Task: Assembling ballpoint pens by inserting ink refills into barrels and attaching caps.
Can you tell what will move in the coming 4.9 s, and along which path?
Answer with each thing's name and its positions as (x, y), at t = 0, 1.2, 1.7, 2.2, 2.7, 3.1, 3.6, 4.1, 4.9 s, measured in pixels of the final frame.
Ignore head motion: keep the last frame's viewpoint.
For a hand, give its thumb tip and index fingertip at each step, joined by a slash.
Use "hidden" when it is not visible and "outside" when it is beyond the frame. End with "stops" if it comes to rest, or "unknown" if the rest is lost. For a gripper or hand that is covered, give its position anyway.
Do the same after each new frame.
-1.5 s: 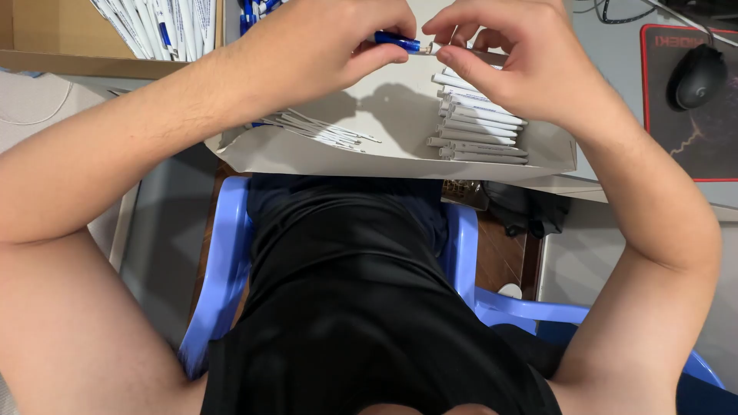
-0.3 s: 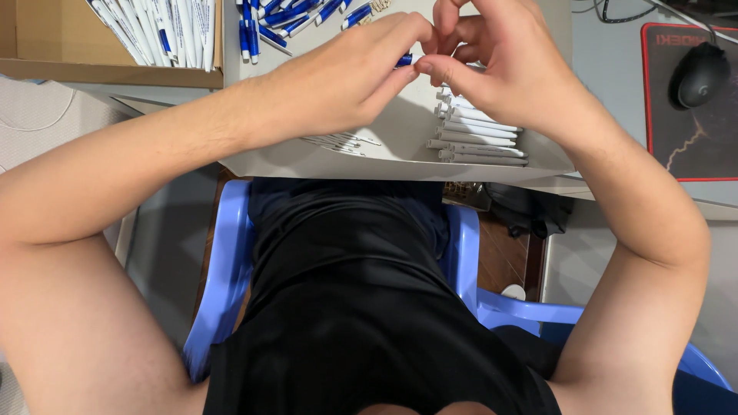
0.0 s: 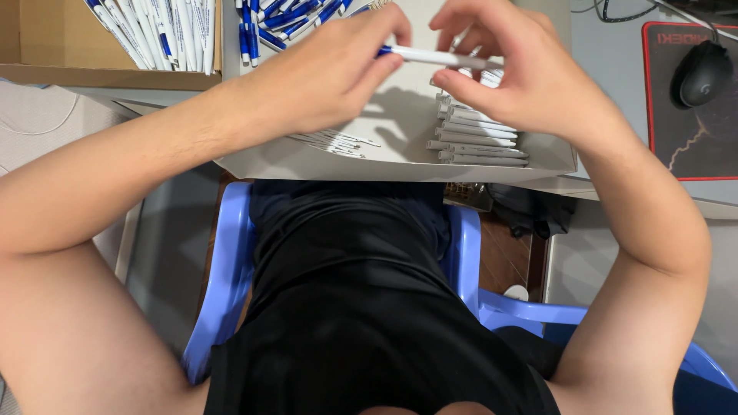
blue and white pen cap: (381, 52) hidden hidden hidden hidden hidden (367, 68) stops
white pen barrel: (447, 59) (437, 62) (431, 68) (435, 63) (430, 65) (437, 67) (431, 68) stops
left hand: (399, 59)/(398, 52) (388, 62)/(378, 79) (386, 64)/(382, 66) (383, 59)/(377, 71) (382, 56)/(372, 74) (385, 64)/(378, 77) (388, 72)/(380, 74) (393, 74)/(386, 73) (393, 76)/(385, 68)
right hand: (438, 77)/(439, 30) (451, 69)/(454, 66) (460, 56)/(455, 94) (453, 68)/(452, 65) (459, 63)/(450, 70) (451, 76)/(447, 73) (460, 66)/(457, 94) (451, 77)/(450, 76) (453, 77)/(448, 79)

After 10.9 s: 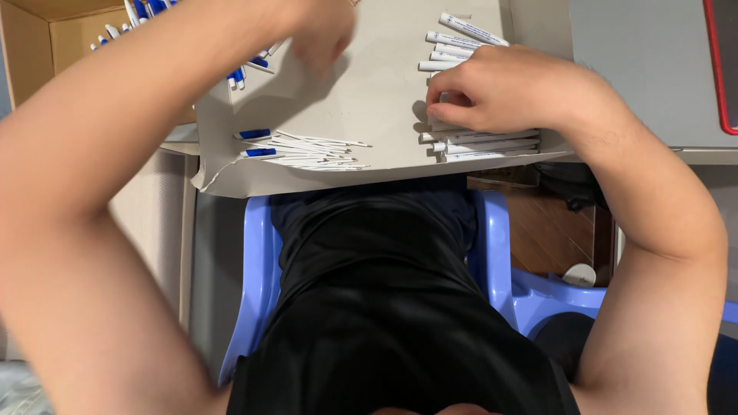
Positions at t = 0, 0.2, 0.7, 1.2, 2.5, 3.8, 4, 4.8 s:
thin white ink refill: hidden hidden hidden (325, 122) outside outside outside outside
left hand: (304, 95)/(307, 76) (276, 148)/(272, 129) (278, 145)/(273, 151) (294, 143)/(283, 129) outside/(291, 4) outside (288, 3)/(289, 7) outside
right hand: (438, 109)/(441, 119) (437, 109)/(441, 119) (439, 110)/(441, 120) (439, 72)/(438, 80) (368, 5)/(361, 5) (461, 16)/(488, 21) (470, 18)/(489, 16) outside

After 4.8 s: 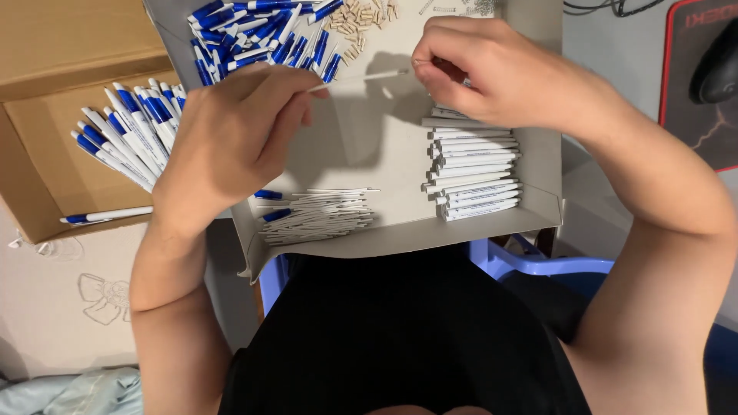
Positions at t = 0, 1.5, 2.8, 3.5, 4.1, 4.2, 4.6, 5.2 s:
thin white ink refill: (357, 80) (371, 109) (373, 128) (381, 129) (357, 110) (345, 105) (344, 112) (346, 103)
small metal spring: (417, 62) (413, 107) (413, 126) (416, 126) (384, 100) (370, 94) (371, 105) (373, 92)
white pen barrel: (470, 89) (470, 89) (470, 89) (470, 89) (470, 89) (470, 89) (460, 80) (457, 59)
left hand: (299, 94)/(313, 92) (305, 115)/(327, 116) (313, 136)/(331, 135) (326, 138)/(346, 129) (313, 125)/(327, 126) (300, 120)/(316, 120) (297, 122)/(309, 128) (303, 120)/(320, 108)
right hand: (424, 68)/(432, 77) (420, 115)/(428, 113) (420, 133)/(432, 126) (423, 128)/(455, 121) (430, 78)/(434, 71) (465, 48)/(455, 49) (456, 72)/(486, 69) (460, 58)/(466, 61)

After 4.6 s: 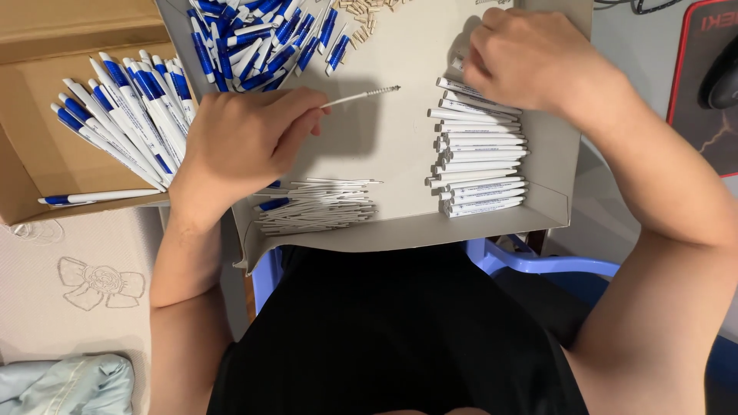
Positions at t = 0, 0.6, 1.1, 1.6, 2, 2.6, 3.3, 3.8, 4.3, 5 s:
thin white ink refill: (354, 98) (356, 88) (360, 99) (363, 105) (347, 122) (374, 138) hidden hidden hidden hidden
white pen barrel: (473, 70) (474, 47) (453, 96) (440, 103) (421, 119) (404, 127) (391, 130) (382, 151) (361, 143) (364, 133)
left hand: (303, 106)/(315, 113) (310, 104)/(329, 92) (312, 107)/(325, 100) (316, 112)/(332, 102) (323, 123)/(329, 116) (342, 173)/(354, 144) (351, 140)/(345, 122) (385, 153)/(386, 142) (361, 140)/(365, 132) (367, 148)/(368, 128)
right hand: (469, 61)/(499, 61) (476, 47)/(483, 50) (442, 97)/(434, 87) (427, 107)/(423, 99) (404, 122)/(401, 109) (397, 138)/(395, 124) (397, 140)/(392, 123) (391, 155)/(404, 137) (439, 105)/(391, 95) (414, 90)/(384, 76)

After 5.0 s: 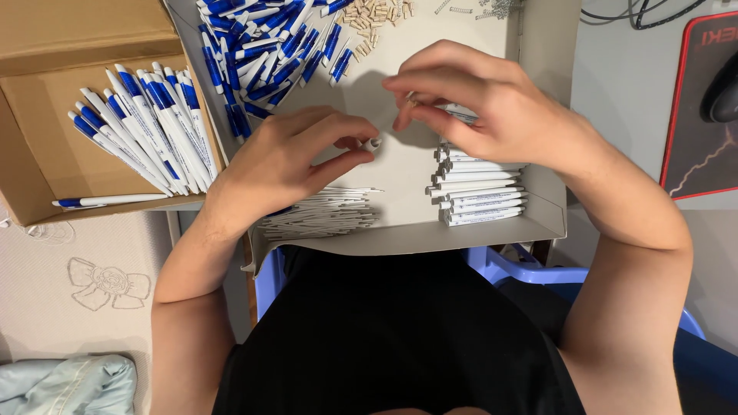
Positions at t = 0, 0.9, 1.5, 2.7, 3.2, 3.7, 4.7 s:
white pen barrel: (368, 144) (360, 149) (360, 148) (361, 151) (357, 152) (359, 150) (329, 127)
small beige plastic insert: (412, 99) (380, 137) (373, 145) hidden (366, 150) (374, 146) (367, 122)
blue and white pen cap: (336, 6) (336, 6) (336, 6) (336, 6) hidden hidden (414, 100)
left hand: (371, 158)/(371, 139) (368, 159)/(372, 139) (367, 162)/(368, 139) (363, 158)/(380, 142) (363, 162)/(374, 141) (365, 162)/(367, 139) (347, 134)/(355, 120)
right hand: (416, 103)/(388, 90) (389, 127)/(382, 128) (377, 147)/(379, 140) (377, 23)/(365, 13) unknown

